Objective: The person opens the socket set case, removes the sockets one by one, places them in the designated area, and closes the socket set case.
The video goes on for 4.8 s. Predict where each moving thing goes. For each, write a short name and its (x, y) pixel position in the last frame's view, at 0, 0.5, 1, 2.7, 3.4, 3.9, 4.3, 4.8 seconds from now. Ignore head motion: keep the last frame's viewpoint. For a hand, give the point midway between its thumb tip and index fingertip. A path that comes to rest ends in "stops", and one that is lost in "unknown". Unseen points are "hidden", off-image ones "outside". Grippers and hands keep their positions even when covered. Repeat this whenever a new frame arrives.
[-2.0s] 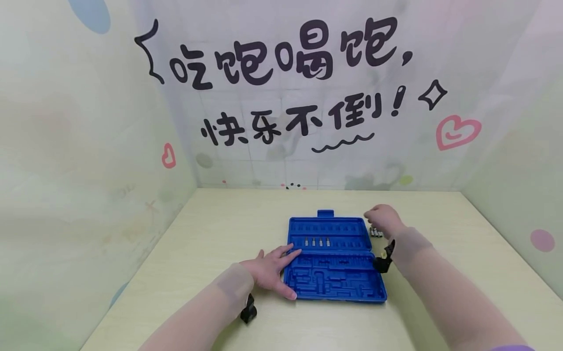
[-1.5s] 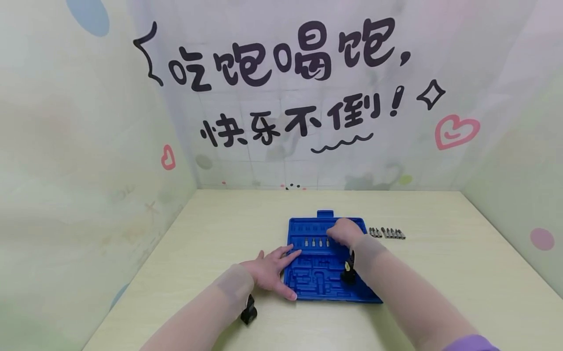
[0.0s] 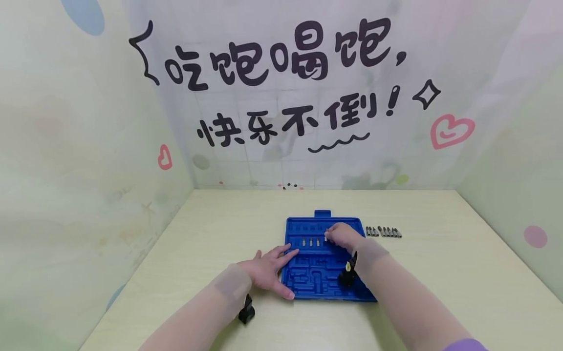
small silver bit socket: (326, 238) (343, 226) (397, 224) (402, 233) stops
right hand: (320, 236) (335, 225) (386, 223) (399, 228) (328, 219) (312, 232) stops

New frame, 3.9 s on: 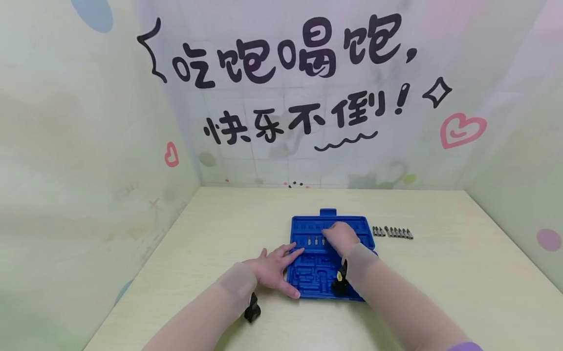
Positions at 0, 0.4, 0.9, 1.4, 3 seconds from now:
small silver bit socket: (323, 242) (323, 242) (323, 242) (323, 242) (332, 234)

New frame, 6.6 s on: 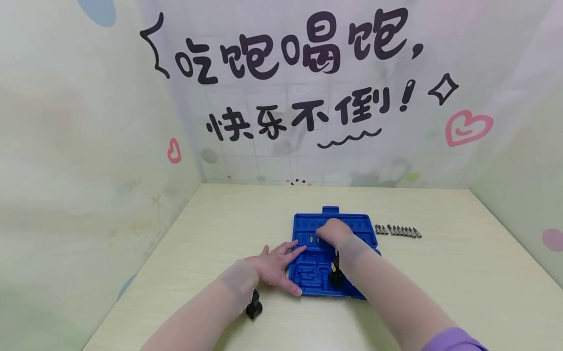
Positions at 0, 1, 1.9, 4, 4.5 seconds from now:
small silver bit socket: (318, 239) (318, 239) (345, 223) hidden (422, 232)
right hand: (312, 231) (309, 236) (338, 221) (398, 215) (341, 213)

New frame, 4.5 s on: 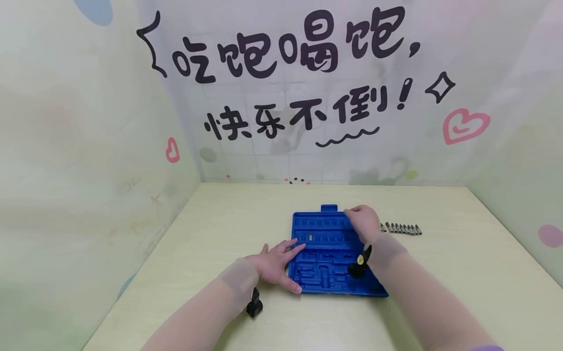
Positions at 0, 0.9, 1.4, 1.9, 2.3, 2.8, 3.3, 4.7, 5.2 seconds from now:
small silver bit socket: (311, 237) (310, 237) (309, 237) (310, 236) (311, 234) (320, 229) (373, 215) hidden hidden
right hand: (340, 212) (304, 232) (304, 231) (302, 233) (304, 230) (313, 225) (363, 213) unknown

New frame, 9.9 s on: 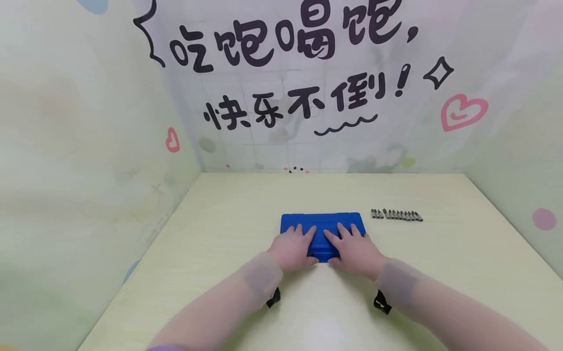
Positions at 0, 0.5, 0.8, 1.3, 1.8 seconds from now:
blue plastic socket set case: (323, 236) (323, 235) (323, 234) (323, 234) (319, 223)
left hand: (308, 244) (308, 243) (310, 243) (310, 241) (307, 230)
right hand: (320, 245) (320, 242) (319, 241) (321, 239) (315, 229)

